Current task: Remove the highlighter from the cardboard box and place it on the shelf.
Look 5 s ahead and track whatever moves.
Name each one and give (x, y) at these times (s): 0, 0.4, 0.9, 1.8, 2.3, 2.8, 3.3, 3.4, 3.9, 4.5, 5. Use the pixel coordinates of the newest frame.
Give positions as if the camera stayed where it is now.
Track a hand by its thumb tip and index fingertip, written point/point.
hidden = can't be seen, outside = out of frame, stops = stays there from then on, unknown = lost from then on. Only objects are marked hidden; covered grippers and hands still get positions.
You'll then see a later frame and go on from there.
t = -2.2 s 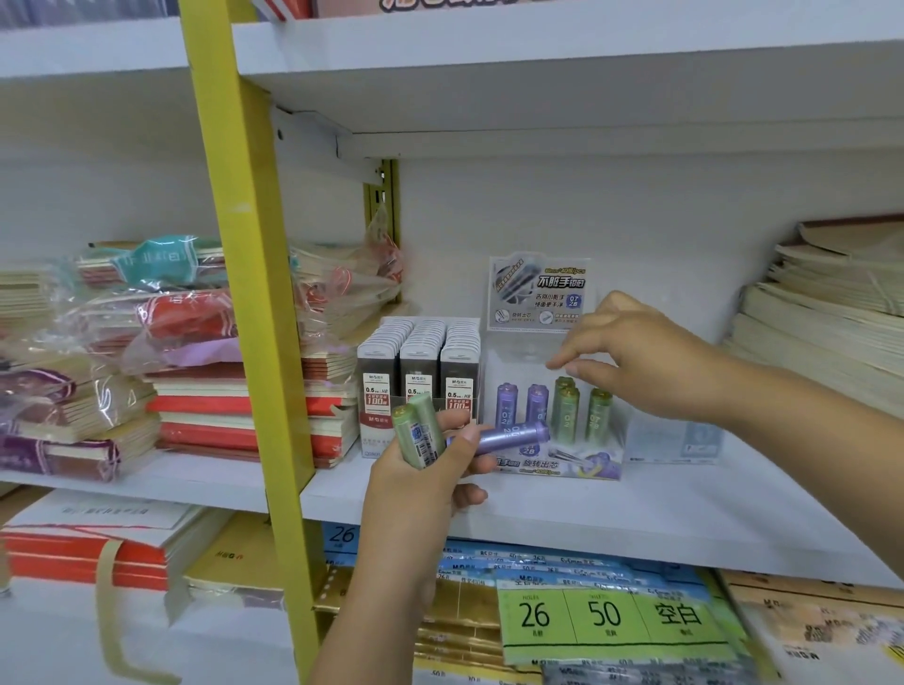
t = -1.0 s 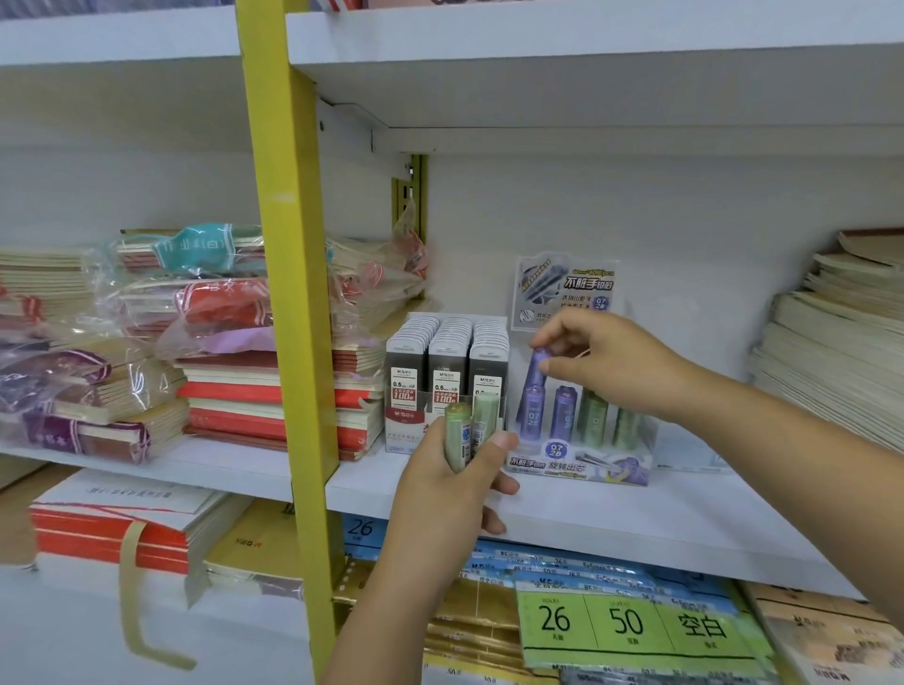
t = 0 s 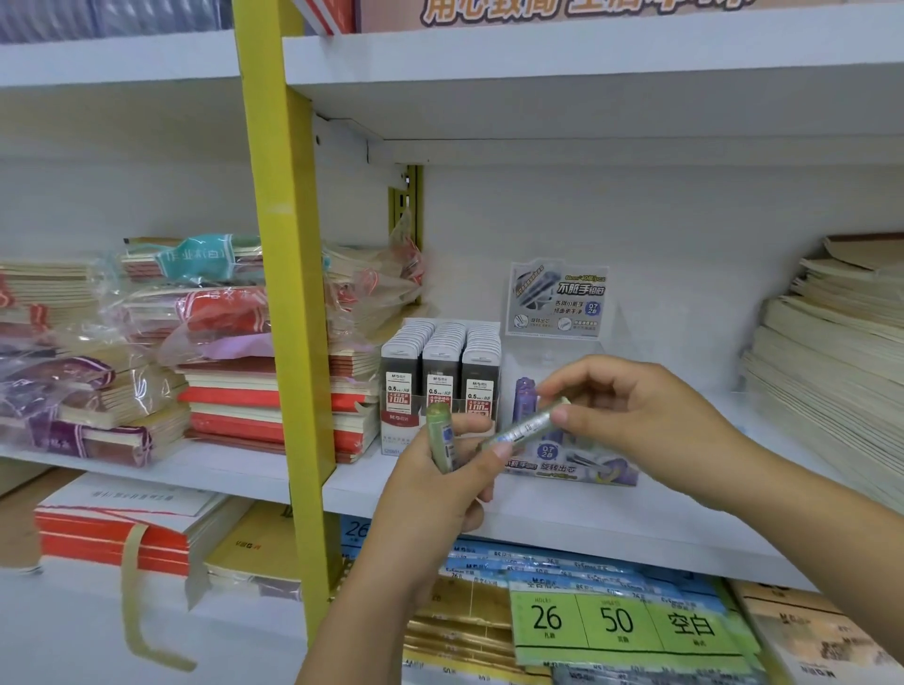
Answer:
green highlighter tube: (525, 428) (569, 460) (622, 352) (607, 391) (606, 399) hidden hidden hidden (611, 394) stops
green highlighter tube: (441, 438) (476, 439) (503, 421) (500, 427) (503, 429) (513, 421) (552, 419) (551, 420) (590, 358) (575, 381) (577, 385)
left hand: (510, 442)/(497, 424) (529, 433)/(523, 438) (515, 427)/(525, 433) (516, 430)/(526, 429) (518, 433)/(532, 431) (528, 435)/(538, 419) (545, 456)/(545, 421) (553, 455)/(545, 420) (564, 463)/(562, 417) (563, 463)/(564, 418) (556, 467)/(560, 421)
right hand: (547, 415)/(535, 397) (531, 471)/(518, 446) (617, 345)/(612, 316) (603, 381)/(594, 365) (600, 374)/(599, 380) (577, 385)/(556, 371) (570, 403)/(545, 374) (566, 404)/(546, 374) (593, 345)/(592, 327) (577, 374)/(569, 359) (583, 340)/(559, 346)

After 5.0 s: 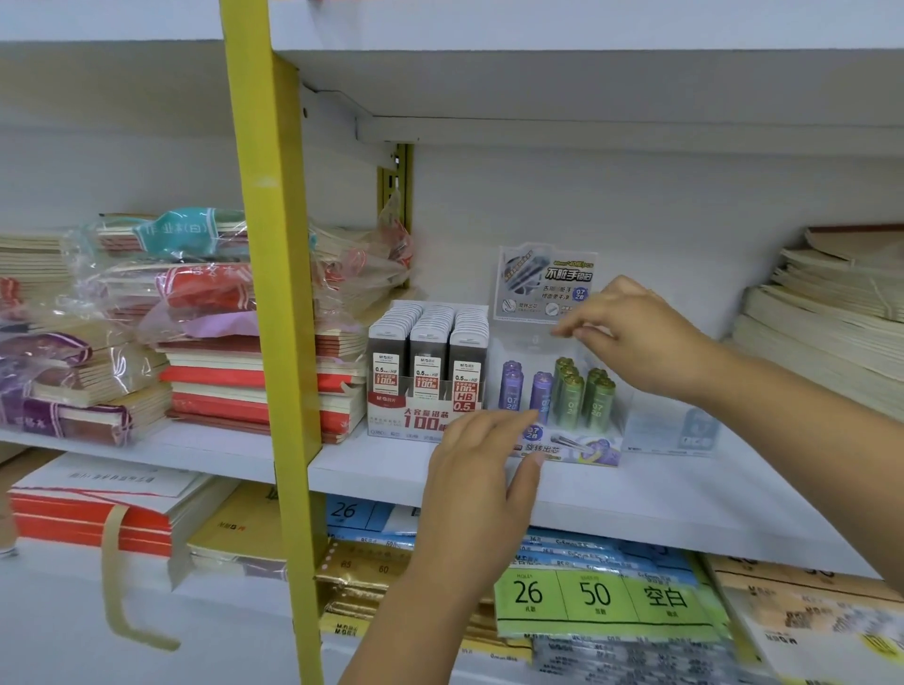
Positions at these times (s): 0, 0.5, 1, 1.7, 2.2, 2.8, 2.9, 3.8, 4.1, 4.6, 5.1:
purple highlighter tube: hidden hidden hidden hidden hidden outside outside (635, 515) (588, 327) (543, 361) (543, 376)
green highlighter tube: hidden hidden hidden hidden hidden outside outside (552, 549) (504, 451) (473, 427) (475, 433)
green highlighter tube: hidden hidden hidden hidden hidden outside outside (528, 501) (472, 416) (446, 401) (449, 405)
green highlighter tube: hidden hidden hidden hidden hidden outside outside (502, 533) (455, 446) (429, 426) (430, 429)
left hand: (541, 447)/(546, 403) outside outside outside outside outside outside (590, 548)/(564, 523) (531, 432)/(513, 428) (499, 420)/(482, 408) (502, 424)/(483, 412)
right hand: (570, 324)/(547, 330) outside outside outside outside outside outside (660, 502)/(658, 466) (597, 318)/(596, 289) (540, 353)/(539, 334) (541, 363)/(540, 348)

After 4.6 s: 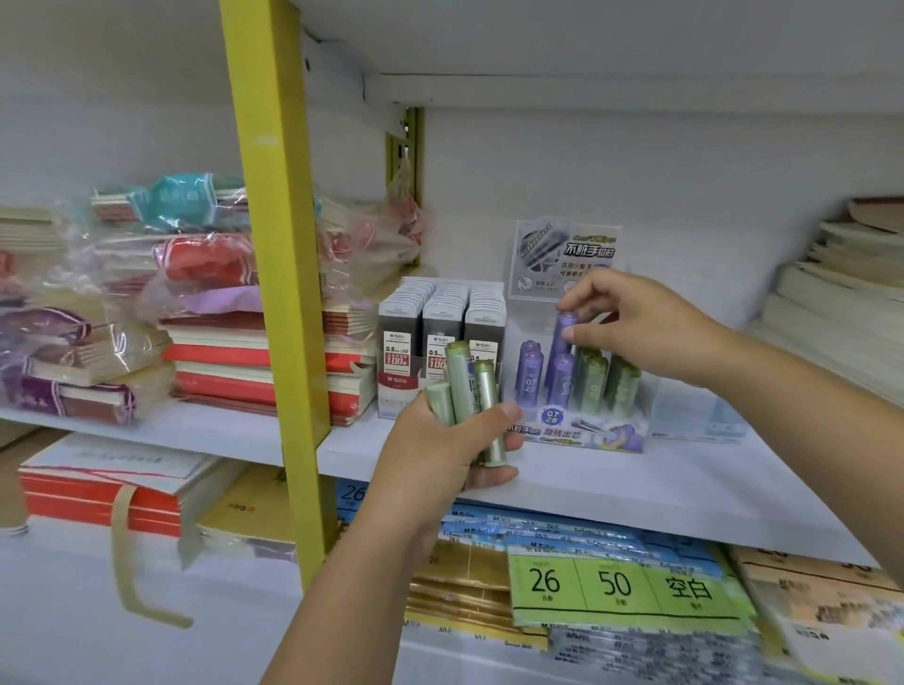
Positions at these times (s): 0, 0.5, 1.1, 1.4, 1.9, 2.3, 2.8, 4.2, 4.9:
green highlighter tube: (489, 410) (490, 415) (511, 415) (534, 403) (611, 285) (615, 329) (614, 335) hidden hidden
green highlighter tube: hidden hidden (495, 388) (500, 384) (504, 376) (505, 379) (506, 378) (551, 372) (596, 299)
green highlighter tube: (460, 381) (464, 386) (476, 388) (480, 385) (475, 380) (476, 381) (476, 382) (488, 379) (479, 363)
green highlighter tube: (442, 408) (443, 412) (452, 415) (458, 409) (464, 403) (468, 403) (466, 402) (470, 403) (464, 391)
left hand: (517, 402)/(498, 390) (520, 407)/(499, 394) (536, 413)/(527, 393) (531, 411)/(524, 389) (520, 388)/(523, 379) (522, 392)/(519, 386) (520, 394)/(518, 386) (531, 399)/(537, 376) (507, 363)/(516, 378)
right hand: (560, 332)/(558, 312) (560, 342)/(560, 326) (516, 366)/(496, 346) (539, 358)/(533, 342) (629, 266)/(629, 234) (616, 313)/(602, 301) (612, 325)/(604, 307) (572, 357)/(551, 327) (592, 310)/(564, 246)

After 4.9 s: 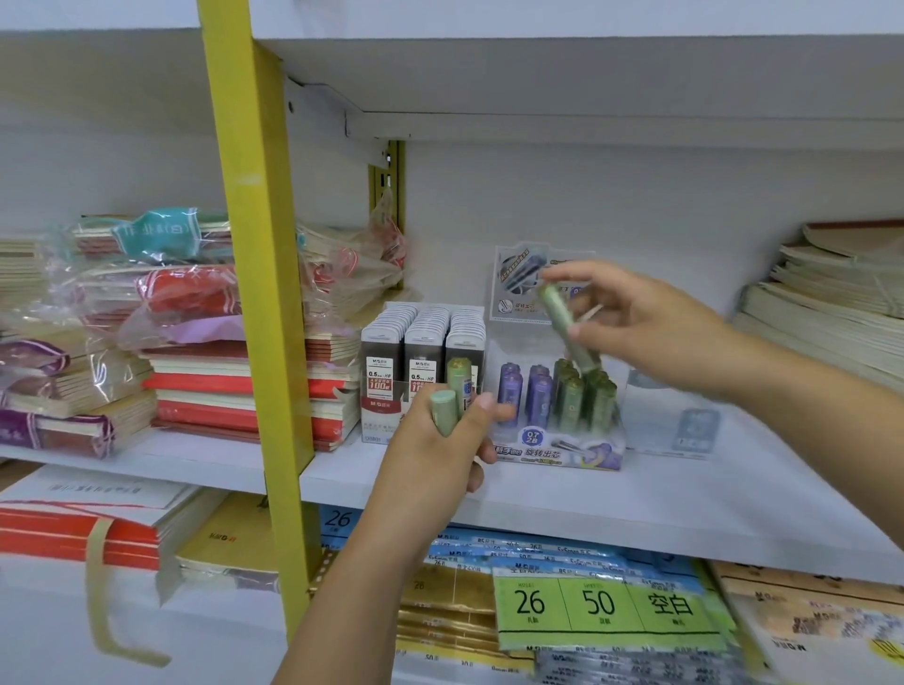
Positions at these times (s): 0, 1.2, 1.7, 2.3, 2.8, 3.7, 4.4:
green highlighter tube: (568, 325) (555, 352) (558, 361) stops
green highlighter tube: (459, 387) (467, 394) (474, 399) (517, 386) (592, 310) (585, 366) hidden
green highlighter tube: (445, 415) (444, 420) (443, 422) (438, 413) (471, 408) (476, 409) (525, 388)
left hand: (485, 387)/(495, 401) (481, 396)/(485, 407) (485, 399)/(486, 410) (492, 403)/(496, 384) (487, 406)/(481, 396) (491, 404)/(497, 399) (501, 426)/(494, 393)
right hand: (566, 335)/(537, 275) (557, 352)/(550, 334) (553, 341)/(542, 344) (537, 383)/(518, 351) (596, 302)/(600, 278) (575, 355)/(567, 353) (552, 371)/(543, 359)

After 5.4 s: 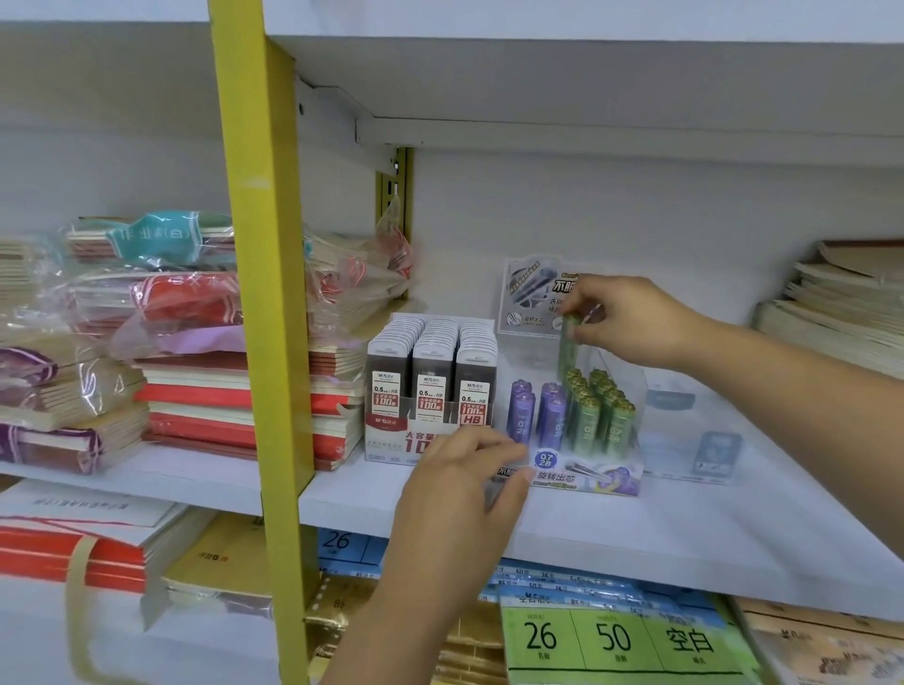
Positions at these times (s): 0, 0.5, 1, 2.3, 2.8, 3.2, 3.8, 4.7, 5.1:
green highlighter tube: (568, 346) (565, 359) (564, 361) (570, 370) hidden hidden hidden hidden hidden
left hand: (533, 461)/(537, 439) (526, 461)/(533, 439) (525, 462)/(536, 442) (522, 467)/(531, 442) outside outside outside outside outside
right hand: (568, 330)/(561, 314) (564, 351)/(559, 330) (567, 354)/(567, 338) (576, 319)/(557, 317) outside outside outside stops

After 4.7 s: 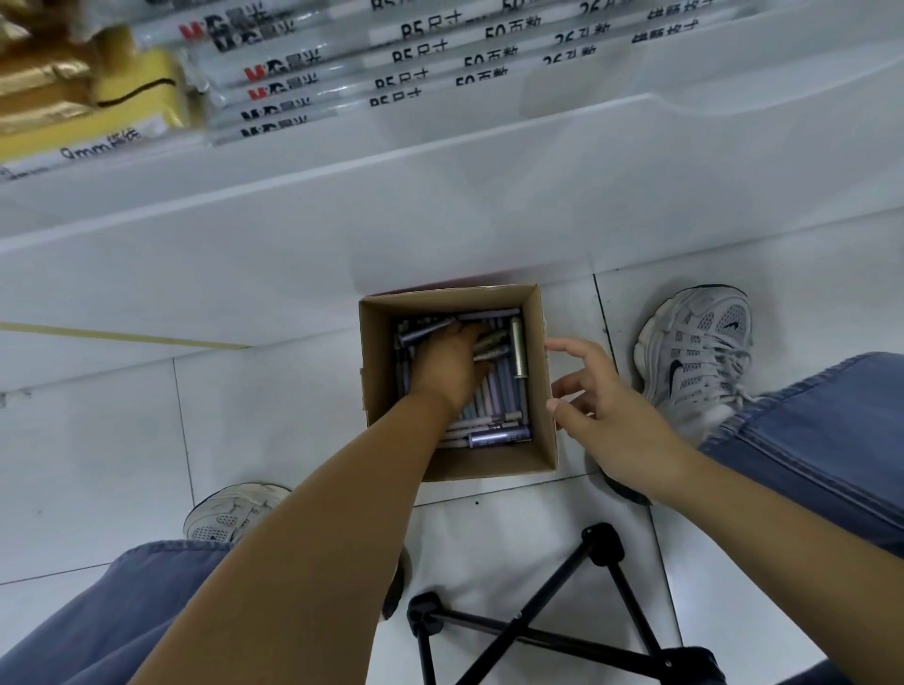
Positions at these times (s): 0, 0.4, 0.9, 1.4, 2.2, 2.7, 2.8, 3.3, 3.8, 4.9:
bunch of green and purple highlighter tubes: (492, 346) (501, 340) (498, 353) (503, 413) (275, 391) (295, 418) (294, 414) (208, 441) hidden hidden
purple highlighter tube: hidden (451, 330) (451, 330) (451, 330) (454, 334) (456, 337) (460, 348) (341, 368) hidden hidden
left hand: (487, 359)/(485, 323) (514, 358)/(503, 337) (513, 362)/(510, 345) (497, 436)/(497, 412) (318, 399)/(308, 372) (328, 426)/(327, 407) (329, 422)/(326, 403) (286, 428)/(304, 379) unknown
right hand: (544, 399)/(540, 339) (544, 397)/(541, 339) (544, 396)/(540, 340) (545, 398)/(541, 341) (442, 361)/(436, 331) (459, 359)/(450, 328) (462, 356)/(455, 335) (347, 370)/(319, 352) unknown

